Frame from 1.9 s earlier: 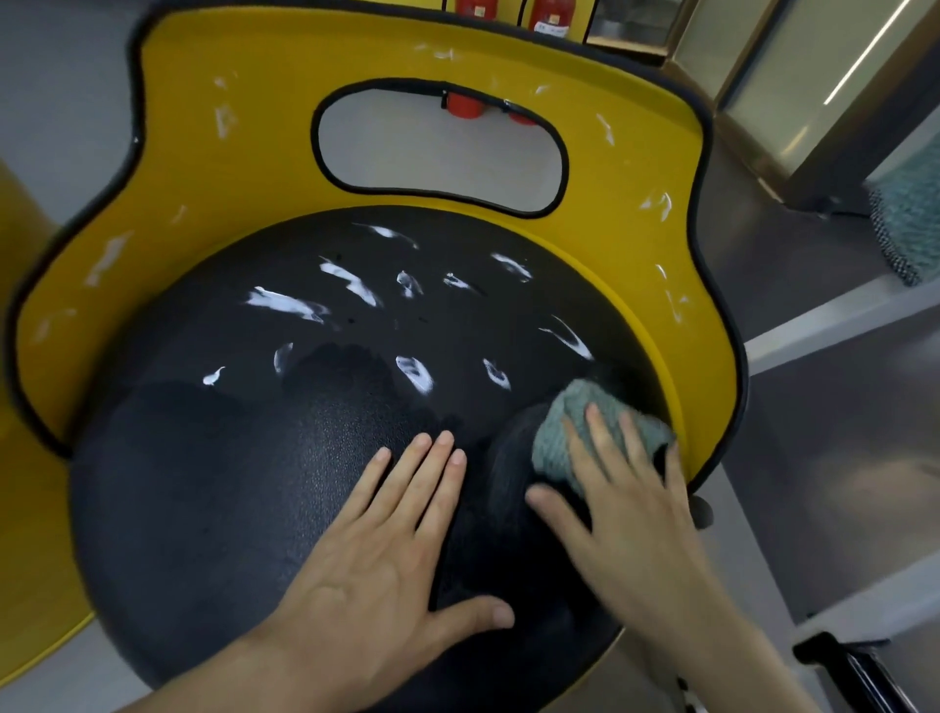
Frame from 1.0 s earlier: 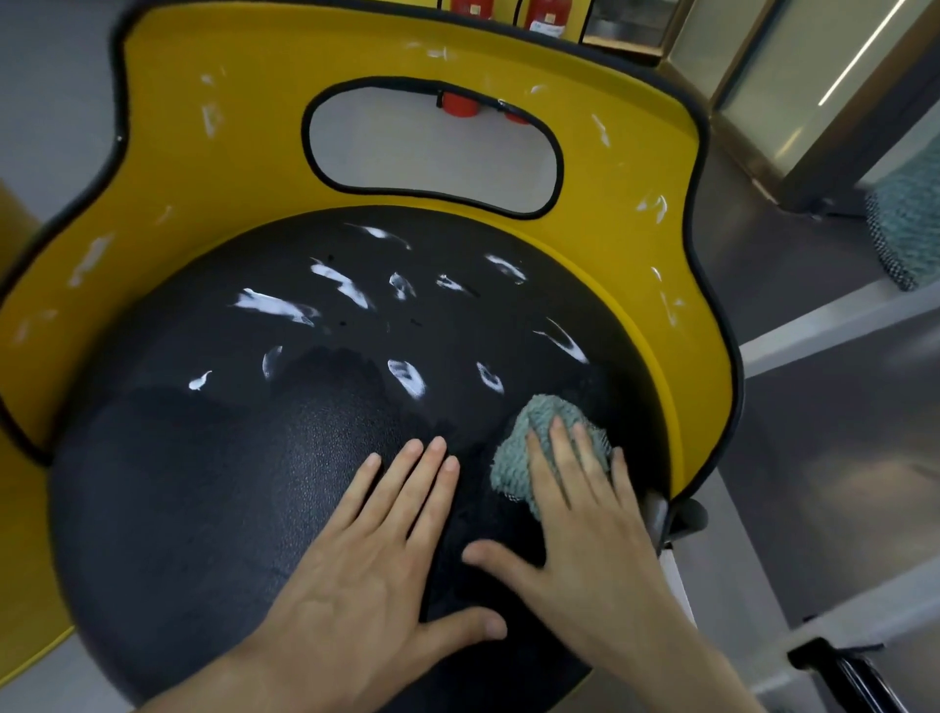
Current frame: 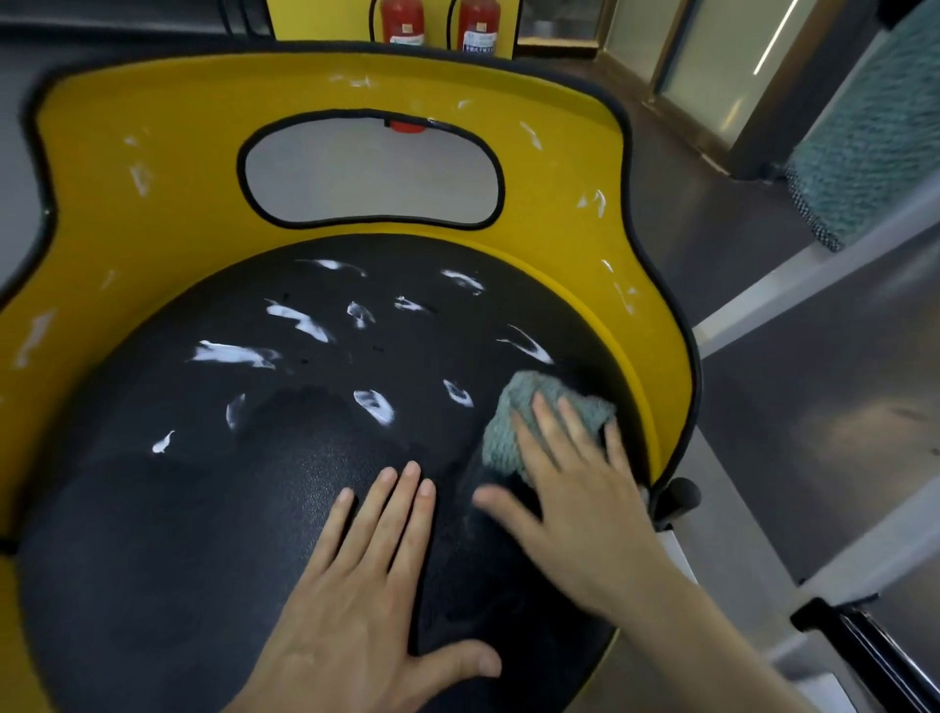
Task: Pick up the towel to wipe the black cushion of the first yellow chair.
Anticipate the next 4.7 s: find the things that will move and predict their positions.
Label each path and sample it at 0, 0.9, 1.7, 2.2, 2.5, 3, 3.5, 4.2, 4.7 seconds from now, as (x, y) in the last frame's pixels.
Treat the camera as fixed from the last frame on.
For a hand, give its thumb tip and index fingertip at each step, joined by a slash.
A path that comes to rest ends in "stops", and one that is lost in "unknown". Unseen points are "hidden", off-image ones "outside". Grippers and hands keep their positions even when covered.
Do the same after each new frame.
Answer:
small green towel: (540, 422) (523, 427) (484, 462) (488, 440) (465, 411) (485, 439) (476, 444) (429, 356) (445, 377)
left hand: (495, 647)/(415, 500) (377, 625)/(271, 527) (444, 511)/(316, 418) (446, 500)/(334, 442) (438, 491)/(325, 437) stops
right hand: (486, 482)/(508, 399) (464, 499)/(505, 405) (443, 546)/(471, 428) (439, 509)/(459, 436) (414, 480)/(441, 406) (429, 491)/(467, 453) (420, 514)/(459, 460) (416, 378)/(410, 334) (431, 411)/(425, 363)

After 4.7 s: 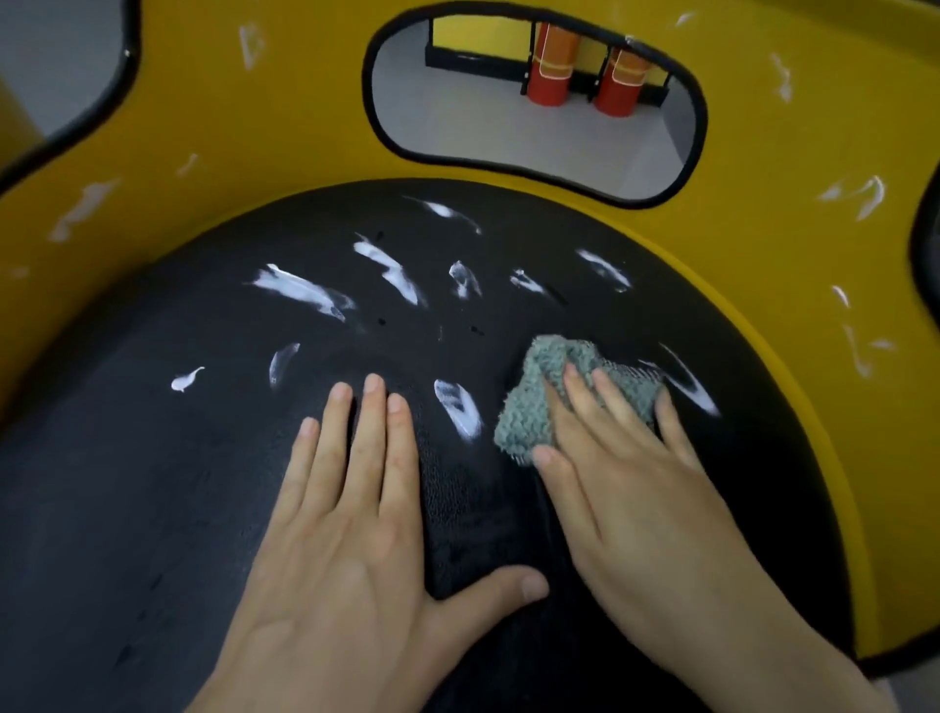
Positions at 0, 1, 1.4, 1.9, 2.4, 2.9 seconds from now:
small green towel: (570, 397) (607, 514) (588, 457) (588, 454) (589, 451) (560, 413)
left hand: (526, 556)/(381, 424) (497, 575)/(386, 436) (457, 522)/(382, 412) unknown
right hand: (542, 443)/(540, 368) (572, 549)/(568, 490) (559, 479)/(564, 405) unknown

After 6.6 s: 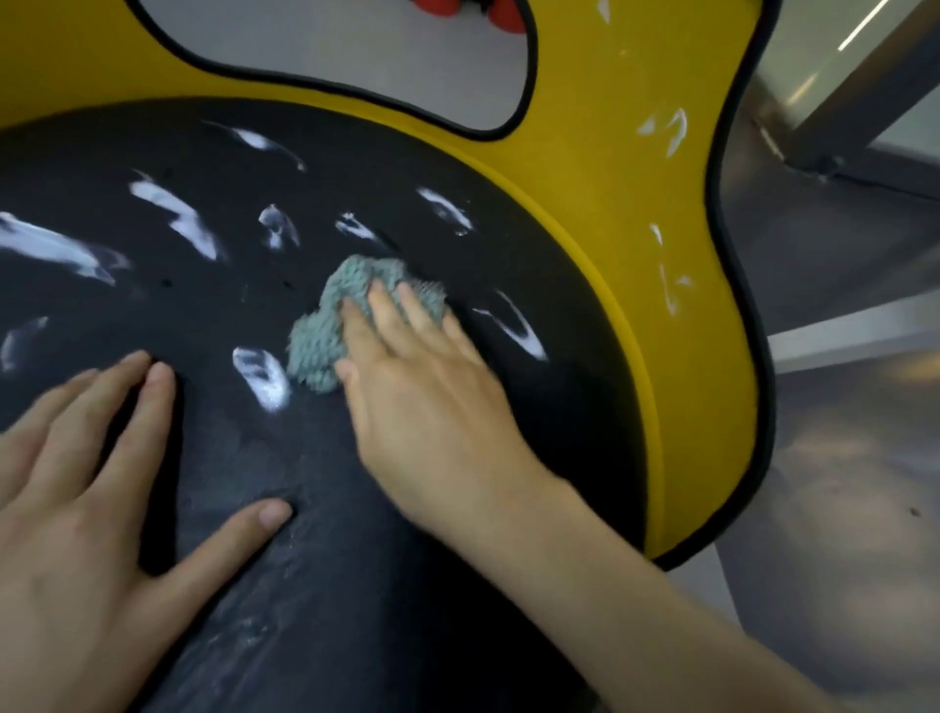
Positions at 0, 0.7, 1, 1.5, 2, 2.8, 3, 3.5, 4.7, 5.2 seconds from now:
small green towel: (363, 319) (394, 334) (364, 350) (380, 377) (382, 378) (411, 368) (396, 389) (394, 389) (389, 364) (373, 392)
left hand: (270, 512)/(182, 365) (273, 501)/(160, 384) (275, 497)/(161, 380) (275, 498)/(161, 381) (277, 497)/(164, 382) (278, 496)/(172, 387) stops
right hand: (351, 352)/(358, 283) (372, 383)/(389, 322) (352, 392)/(356, 327) (367, 432)/(379, 363) (368, 423)/(377, 357) (392, 419)/(410, 358) (381, 439)/(393, 375) (375, 433)/(393, 372) (369, 417)/(385, 362) (347, 430)/(373, 383)

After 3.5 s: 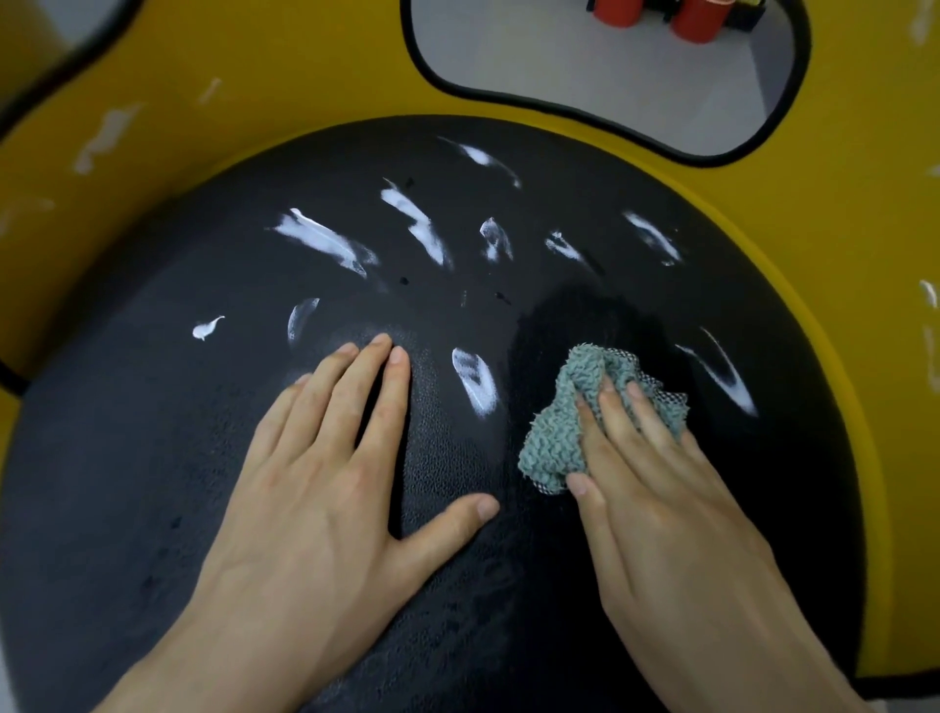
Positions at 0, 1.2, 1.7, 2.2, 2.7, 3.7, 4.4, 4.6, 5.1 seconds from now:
small green towel: (596, 416) (590, 390) (570, 414) (574, 416) (578, 409) (600, 336) (581, 336) (583, 336) (587, 370)
right hand: (582, 458)/(587, 397) (572, 440)/(577, 384) (552, 449)/(561, 403) (563, 469)/(564, 402) (569, 454)/(557, 375) (589, 371)/(590, 321) (566, 376)/(574, 324) (567, 378)/(580, 328) (563, 419)/(575, 365)

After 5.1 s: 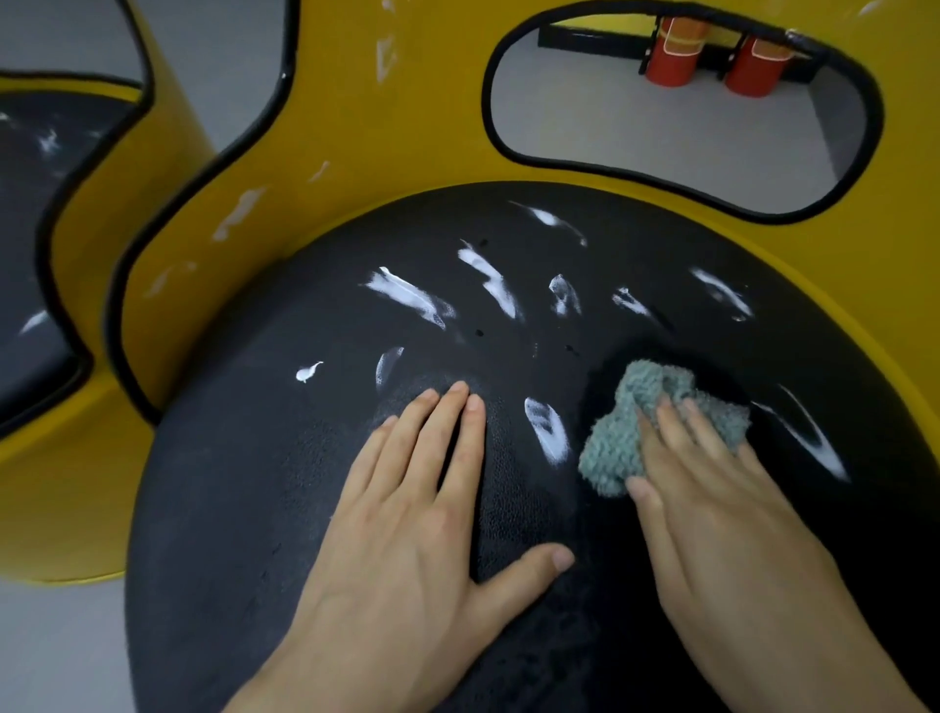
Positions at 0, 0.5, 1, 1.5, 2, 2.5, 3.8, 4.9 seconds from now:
small green towel: (658, 423) (658, 413) (660, 398) (646, 455) (615, 438) (623, 390) (542, 381) (570, 470)
left hand: (561, 545)/(473, 416) (561, 545)/(473, 417) (563, 544)/(476, 413) (568, 547)/(475, 398) (574, 550)/(474, 395) (575, 554)/(476, 387) (579, 573)/(465, 400) (538, 604)/(434, 440)
right hand: (636, 472)/(644, 417) (648, 454)/(649, 396) (647, 441)/(647, 389) (638, 506)/(641, 446) (608, 478)/(604, 421) (618, 424)/(613, 364) (544, 421)/(537, 368) (531, 541)/(541, 450)

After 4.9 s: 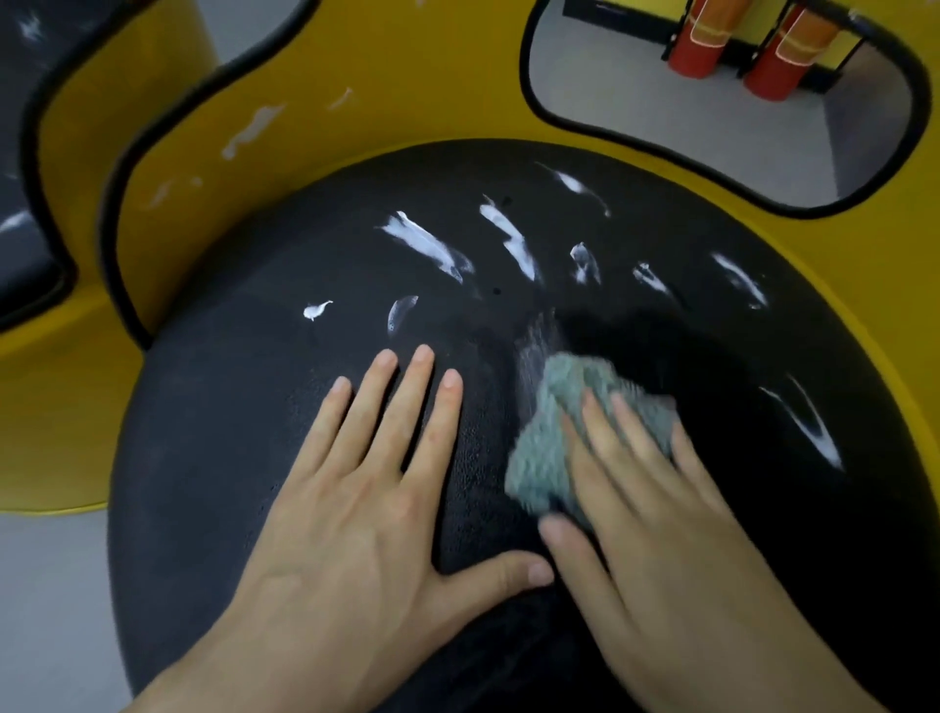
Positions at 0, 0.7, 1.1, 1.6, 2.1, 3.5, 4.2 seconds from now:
small green towel: (582, 434) (566, 338) (539, 385) (571, 311) (516, 315) (512, 430) (624, 389)
left hand: (541, 559)/(442, 394) (513, 535)/(426, 397) (505, 537)/(417, 398) (504, 529)/(418, 394) (500, 525)/(413, 393) (503, 525)/(408, 393) (507, 540)/(410, 395)
right hand: (539, 498)/(550, 414) (535, 382)/(542, 296) (526, 426)/(511, 357) (554, 351)/(556, 290) (505, 348)/(501, 284) (509, 476)/(486, 417) (610, 429)/(605, 354)

